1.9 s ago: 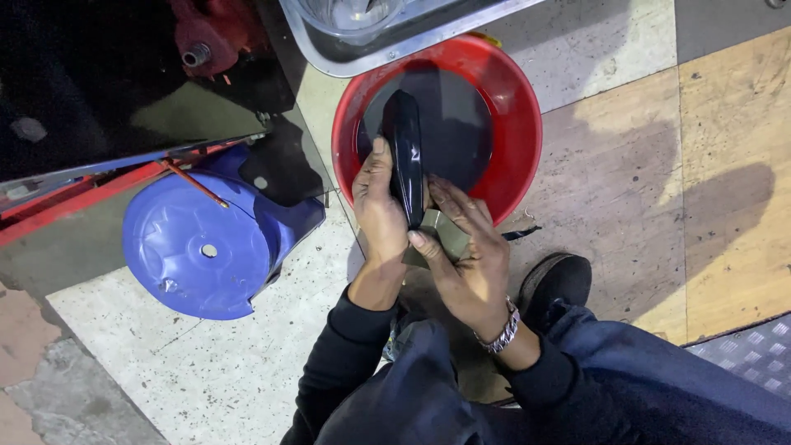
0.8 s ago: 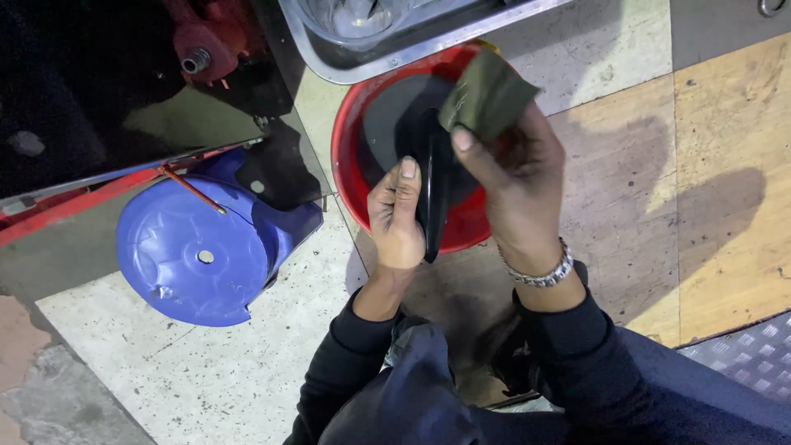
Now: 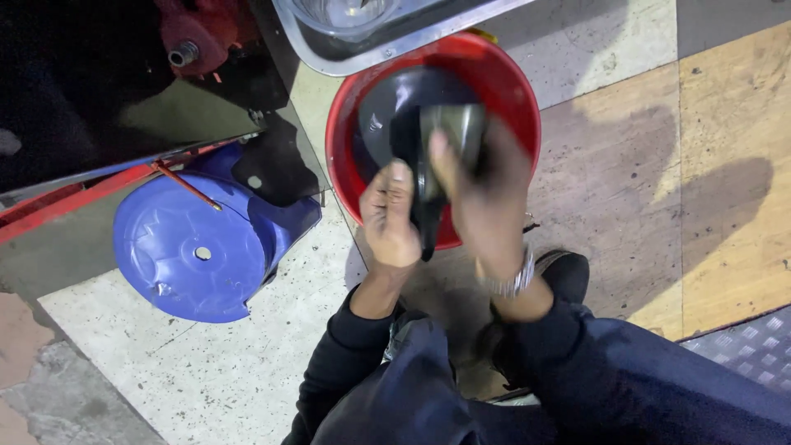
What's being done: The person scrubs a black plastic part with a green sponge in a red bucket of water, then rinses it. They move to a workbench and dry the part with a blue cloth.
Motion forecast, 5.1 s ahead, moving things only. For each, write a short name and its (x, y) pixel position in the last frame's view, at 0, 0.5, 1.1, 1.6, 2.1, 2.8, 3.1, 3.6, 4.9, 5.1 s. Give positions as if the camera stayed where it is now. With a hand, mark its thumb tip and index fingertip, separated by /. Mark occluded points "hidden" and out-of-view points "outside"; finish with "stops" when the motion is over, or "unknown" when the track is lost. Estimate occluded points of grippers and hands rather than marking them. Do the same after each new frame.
glossy black plastic part: (424, 185) (431, 190) (407, 162) (410, 177) (414, 159) hidden hidden hidden (399, 135) (417, 163)
green sponge: (452, 142) (461, 163) (437, 233) (445, 158) (468, 110) (442, 140) (433, 149) (423, 161) (429, 180) (451, 84)
left hand: (400, 170)/(403, 205) (416, 177)/(429, 206) (376, 155)/(395, 167) (389, 163)/(409, 186) (398, 155)/(411, 179) (415, 132)/(407, 126) (422, 92)/(405, 98) (422, 90)/(404, 95) (378, 169)/(384, 149) (385, 187)/(392, 173)
right hand: (433, 144)/(443, 145) (451, 139)/(452, 138) (416, 231)/(433, 221) (419, 151)/(440, 153) (461, 101)/(475, 113) (438, 157)/(440, 146) (430, 162)/(435, 145) (439, 171)/(443, 143) (417, 157)/(439, 151) (432, 63)/(451, 79)

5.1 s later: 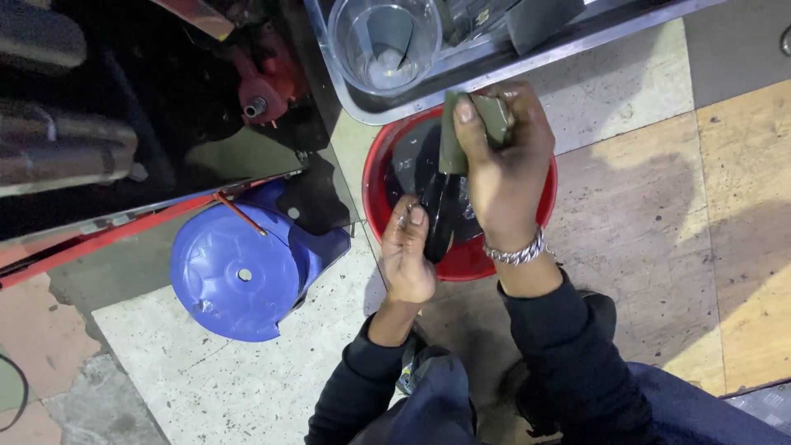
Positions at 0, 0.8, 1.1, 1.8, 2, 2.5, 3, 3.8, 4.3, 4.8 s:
glossy black plastic part: (442, 198) (444, 197) (435, 213) (425, 196) (415, 194) (427, 186) (404, 199) (438, 204) (443, 189) (446, 178)
green sponge: (473, 130) (485, 222) (469, 199) (460, 230) (455, 247) (458, 242) (450, 254) (471, 140) (475, 155) (478, 167)
left hand: (412, 219)/(419, 206) (435, 217)/(424, 200) (406, 222)/(413, 220) (409, 209)/(417, 206) (391, 215)/(391, 206) (414, 204)/(422, 219) (388, 202)/(404, 190) (467, 224)/(444, 224) (441, 172)/(437, 169) (426, 201)/(424, 201)
right hand: (457, 113)/(473, 126) (480, 200)/(500, 188) (449, 176)/(474, 167) (442, 209)/(453, 209) (439, 235)/(452, 229) (431, 225)/(453, 219) (420, 230)/(438, 233) (467, 138)/(476, 140) (467, 180)/(463, 169) (486, 183)/(475, 158)

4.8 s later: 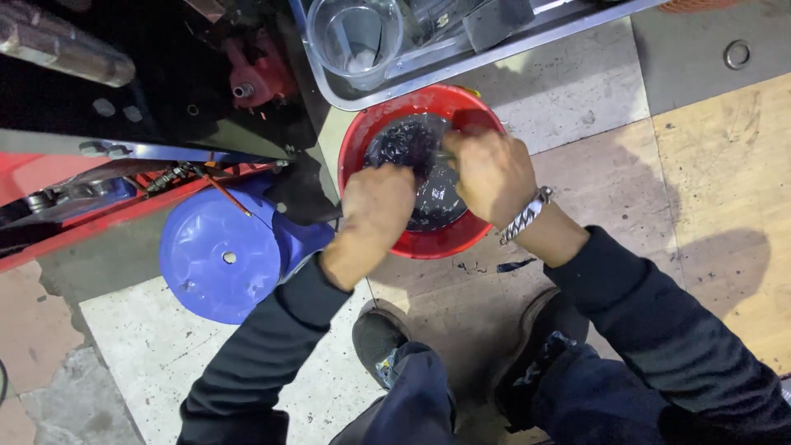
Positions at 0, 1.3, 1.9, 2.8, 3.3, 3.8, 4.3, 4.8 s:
glossy black plastic part: (420, 167) hidden hidden (400, 171) (401, 171) (404, 171) (402, 173) (411, 175)
green sponge: (447, 155) hidden hidden hidden hidden hidden (448, 175) (421, 62)
left hand: (401, 188)/(400, 190) (411, 184)/(410, 181) (403, 203)/(395, 203) (396, 215)/(405, 217) (399, 217)/(408, 219) (399, 214)/(416, 216) (411, 222)/(430, 227) (407, 222)/(420, 222)
right hand: (455, 169)/(445, 147) (446, 192)/(449, 185) (434, 156)/(432, 138) (421, 143)/(422, 119) (423, 139)/(420, 114) (415, 140)/(422, 134) (445, 157)/(445, 143) (432, 87)/(401, 49)

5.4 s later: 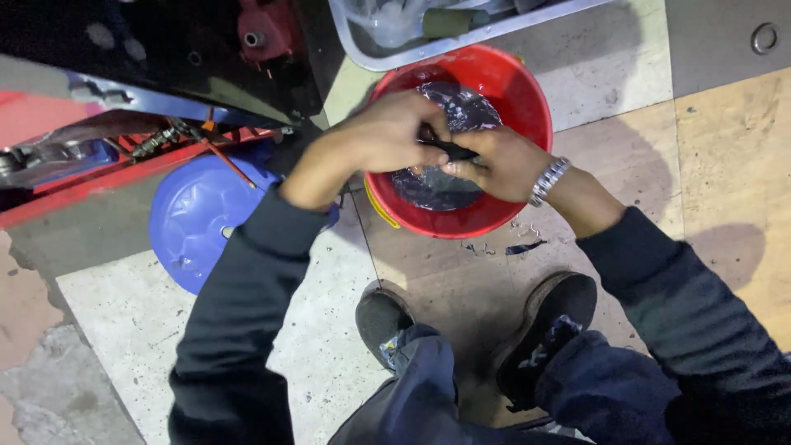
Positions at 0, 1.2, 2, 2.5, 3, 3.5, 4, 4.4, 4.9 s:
left hand: (447, 167)/(448, 154) (435, 152)/(434, 134) (441, 147)/(433, 115) unknown
right hand: (452, 176)/(458, 164) (439, 152)/(443, 130) (530, 145)/(533, 147) unknown

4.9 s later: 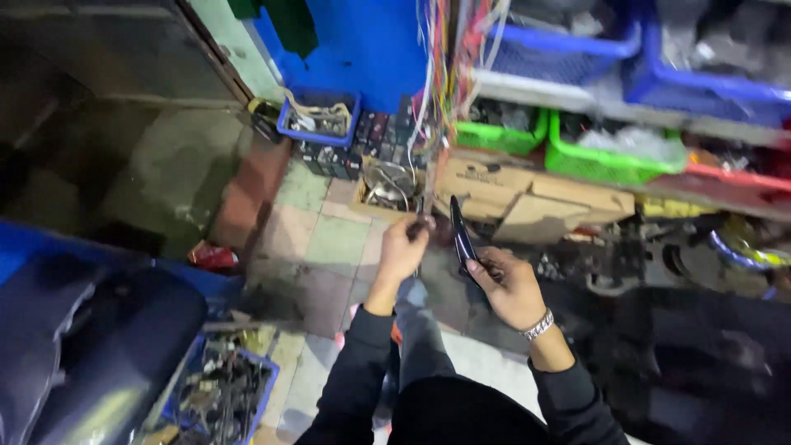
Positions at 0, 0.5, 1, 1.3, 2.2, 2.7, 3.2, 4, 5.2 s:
glossy black plastic part: (463, 241) (388, 77) (409, 83) (408, 113) (420, 171) (394, 160) hidden hidden (427, 124)
blue cloth: hidden outside outside (408, 191) (400, 170) (402, 204) (397, 179) (375, 152) (415, 168)
left hand: (426, 229)/(425, 221) outside (319, 52)/(318, 41) (412, 184)/(377, 175) (403, 159)/(386, 146) (393, 192)/(382, 178) (389, 169)/(377, 154) (388, 143)/(379, 133) (416, 170)/(415, 172)
right hand: (467, 263)/(470, 265) (395, 95)/(394, 104) (421, 91)/(420, 102) (426, 132)/(421, 146) (427, 165)/(429, 178) (424, 154)/(423, 168) (419, 175)/(409, 173) (422, 128)/(424, 118) (445, 90)/(435, 110)

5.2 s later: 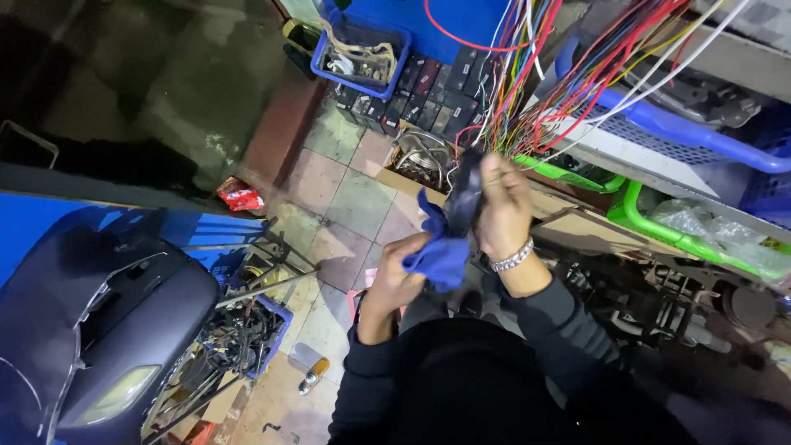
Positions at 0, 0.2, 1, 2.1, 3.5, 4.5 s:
glossy black plastic part: (465, 198) (473, 198) hidden (418, 227) (400, 227) (522, 287)
blue cloth: (438, 251) (417, 262) (412, 207) (386, 210) (384, 236) (519, 243)
left hand: (437, 256)/(437, 253) (419, 253)/(419, 231) (413, 210)/(406, 196) (357, 231)/(364, 211) (396, 223)/(405, 204) (540, 259)/(544, 230)
right hand: (499, 160)/(479, 180) (504, 157)/(488, 175) (434, 213)/(436, 232) (447, 234)/(446, 261) (413, 206)/(415, 223) (596, 302)/(570, 272)

